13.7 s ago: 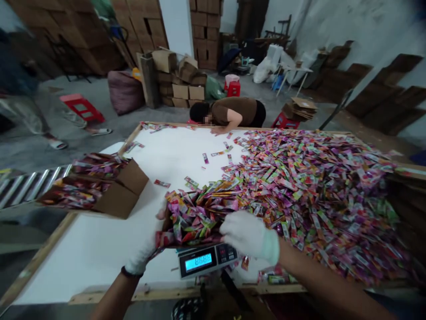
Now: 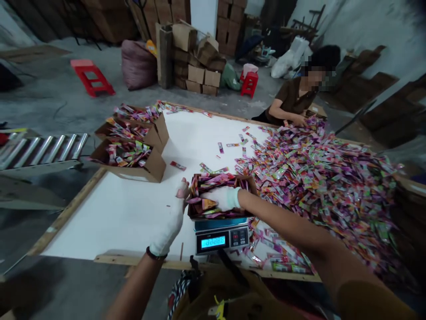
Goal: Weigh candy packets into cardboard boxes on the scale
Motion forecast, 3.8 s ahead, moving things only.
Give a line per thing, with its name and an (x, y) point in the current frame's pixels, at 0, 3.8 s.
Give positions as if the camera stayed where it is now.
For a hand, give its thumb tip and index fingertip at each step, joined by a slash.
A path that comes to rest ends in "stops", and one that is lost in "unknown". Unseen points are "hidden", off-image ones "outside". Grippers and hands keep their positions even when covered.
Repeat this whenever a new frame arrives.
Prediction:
left hand: (180, 187)/(186, 181) (174, 254)/(176, 255)

